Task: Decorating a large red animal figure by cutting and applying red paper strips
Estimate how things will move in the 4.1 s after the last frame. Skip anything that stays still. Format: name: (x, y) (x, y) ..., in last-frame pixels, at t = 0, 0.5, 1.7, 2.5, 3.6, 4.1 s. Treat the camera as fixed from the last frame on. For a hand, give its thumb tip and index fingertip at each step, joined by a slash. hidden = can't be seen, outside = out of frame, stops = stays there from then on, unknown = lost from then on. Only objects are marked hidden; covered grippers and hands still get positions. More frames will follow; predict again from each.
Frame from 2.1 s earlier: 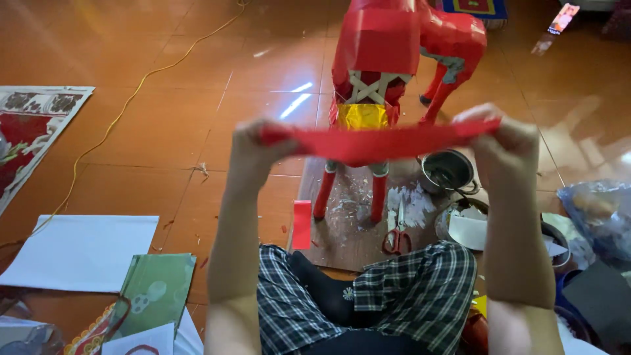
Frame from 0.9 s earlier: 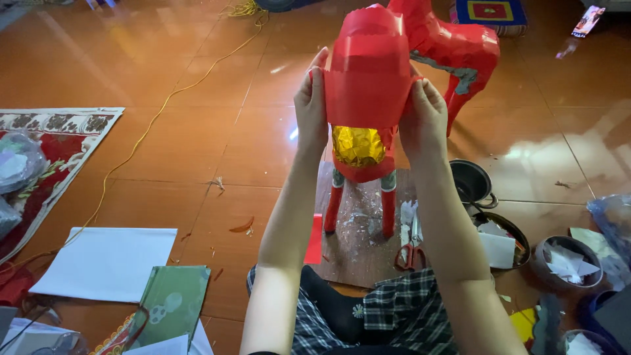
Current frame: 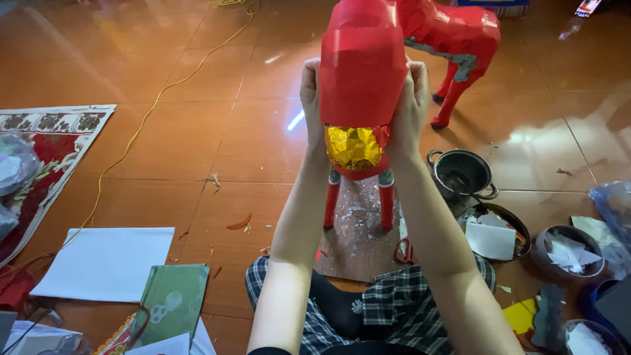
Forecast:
left hand: (333, 71)/(333, 71) (342, 81)/(330, 55) (356, 127)/(336, 100) (248, 310)/(243, 308) outside outside
right hand: (403, 71)/(396, 76) (391, 71)/(413, 49) unknown

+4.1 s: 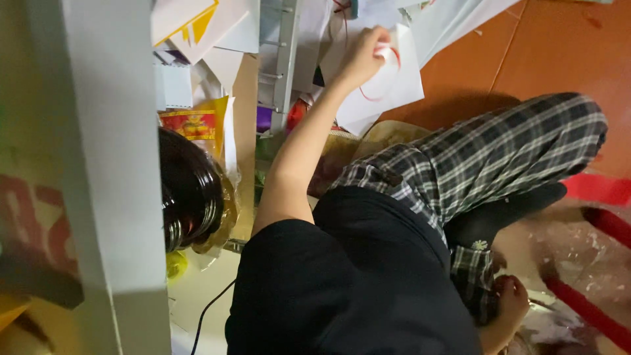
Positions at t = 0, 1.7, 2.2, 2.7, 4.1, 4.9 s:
zigzag-edged red strip with white back: hidden hidden hidden hidden (488, 138) (580, 295)
white paper sheet with red trimmings: (383, 77) (375, 126) stops
printed booklet with blue edge: hidden (431, 32) (473, 26) (474, 27) (479, 47) (479, 47)
green patterned folder: hidden (508, 11) outside outside outside outside
left hand: (384, 59)/(391, 40) (363, 41)/(339, 33) (403, 42)/(407, 25) (395, 52)/(392, 30) (532, 107)/(529, 98) (440, 109)/(462, 85)

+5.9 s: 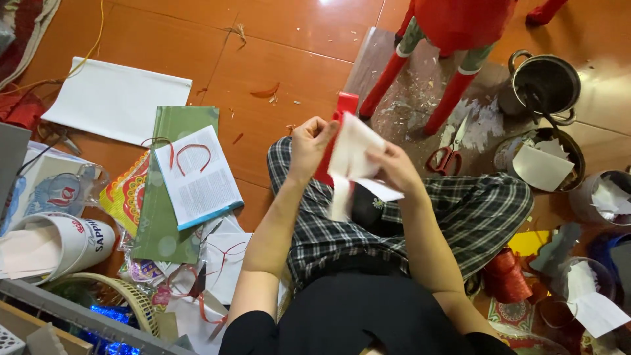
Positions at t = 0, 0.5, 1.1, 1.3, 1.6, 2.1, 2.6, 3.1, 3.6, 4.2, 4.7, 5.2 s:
zigzag-edged red strip with white back: (353, 158) (377, 148) (341, 174) (312, 173) (234, 191) (225, 202) (273, 179) (324, 175) (320, 157) (320, 168) (339, 180) (344, 175)
long zigzag-edged strip with white back: hidden hidden hidden (311, 223) (295, 170) (280, 186) (276, 217) stops
left hand: (339, 123)/(333, 136) (305, 165)/(308, 156) (310, 156)/(332, 159) (293, 161)/(296, 155) (238, 192)/(224, 176) (226, 207)/(202, 191) (260, 178)/(240, 153) (336, 184)/(321, 141) (335, 167)/(324, 161) (308, 146)/(303, 141) (336, 154)/(335, 145) (340, 153)/(342, 147)
right hand: (367, 151)/(364, 145) (397, 142)/(399, 142) (339, 186)/(342, 150) (323, 197)/(319, 178) (322, 199)/(316, 179) (311, 214)/(304, 186) (281, 196)/(283, 188) (335, 161)/(337, 159) (341, 166)/(344, 155) (341, 196)/(343, 200) (429, 170)/(439, 168) (432, 168)/(452, 163)

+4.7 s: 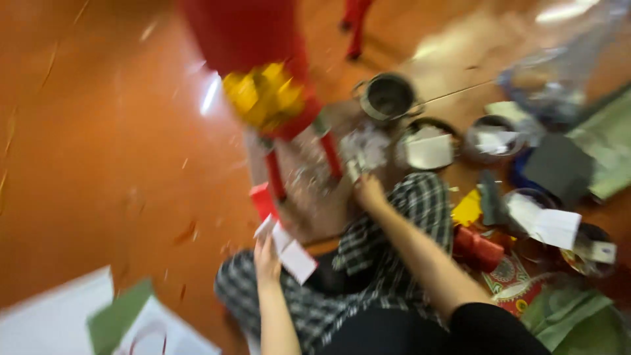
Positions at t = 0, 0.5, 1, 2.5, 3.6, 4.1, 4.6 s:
zigzag-edged red strip with white back: (288, 251) (289, 244) (275, 228) (216, 347) (323, 201) (318, 206) (323, 202)
red-handled scissors: (359, 173) (365, 171) (342, 234) (370, 171) (377, 173) stops
thin glue brush: (346, 143) (346, 143) (346, 143) (346, 143) (432, 103) (424, 156) (334, 191)
left hand: (269, 232)/(264, 225) (271, 229)/(271, 223) (265, 219)/(259, 210) (216, 340)/(197, 349) (325, 206)/(318, 205) stops
right hand: (355, 188)/(362, 181) (353, 187)/(365, 173) (343, 236)/(341, 239) (357, 180)/(370, 167) (404, 119)/(402, 121) (398, 185)/(392, 177) (360, 217)/(351, 210)

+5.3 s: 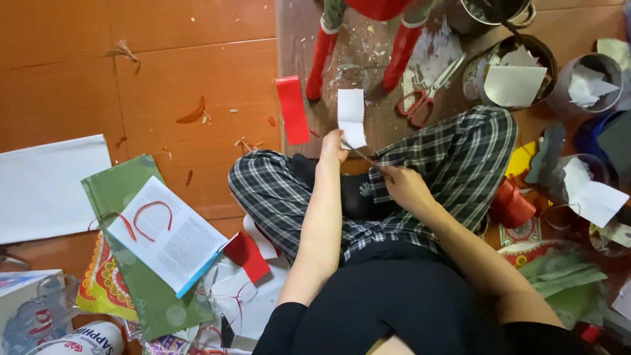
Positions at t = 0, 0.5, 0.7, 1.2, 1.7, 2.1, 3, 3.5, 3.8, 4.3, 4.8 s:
zigzag-edged red strip with white back: (351, 117) (348, 114) (349, 118) (348, 125) (346, 131) (350, 130) (371, 141) outside outside outside outside
thin glue brush: (363, 156) (376, 156) (375, 129) (364, 115) hidden hidden hidden hidden hidden hidden hidden
left hand: (343, 125)/(341, 128) (342, 121)/(340, 125) (344, 126)/(343, 128) (343, 131)/(339, 134) (342, 133)/(342, 135) (334, 121)/(343, 119) (361, 134)/(345, 104) outside outside unknown
right hand: (387, 177)/(382, 168) (399, 183)/(396, 176) (397, 160)/(390, 139) (378, 147)/(373, 128) (392, 162)/(383, 141) (408, 179)/(402, 167) (402, 139)/(402, 134) outside outside outside outside

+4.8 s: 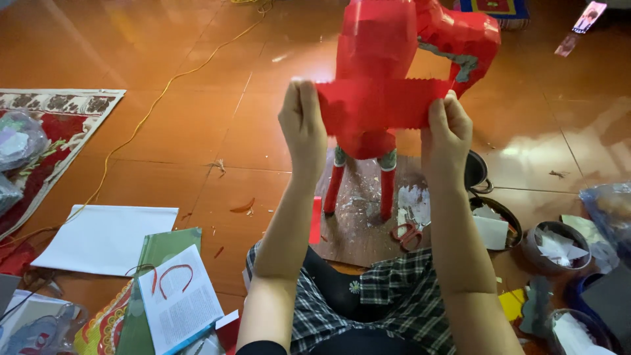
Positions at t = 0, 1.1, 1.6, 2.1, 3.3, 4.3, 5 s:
short red paper strip with white back: (315, 221) (317, 229) (318, 221) (352, 248) (363, 248) stops
zigzag-edged red strip with white back: (380, 105) (464, 280) (476, 285) stops
thin glue brush: hidden hidden (481, 182) (481, 182) (444, 248) (365, 268) (366, 236)
left hand: (308, 82)/(321, 104) (317, 242)/(303, 238) (322, 236)/(313, 227) (353, 266)/(360, 239) (364, 254)/(356, 242) (355, 252)/(351, 257) (356, 252)/(354, 258)
right hand: (436, 99)/(423, 114) (463, 319)/(454, 308) (424, 292)/(420, 290) (367, 244)/(363, 239) (453, 274)/(452, 261) (386, 296)/(384, 287) (380, 265)/(378, 255)

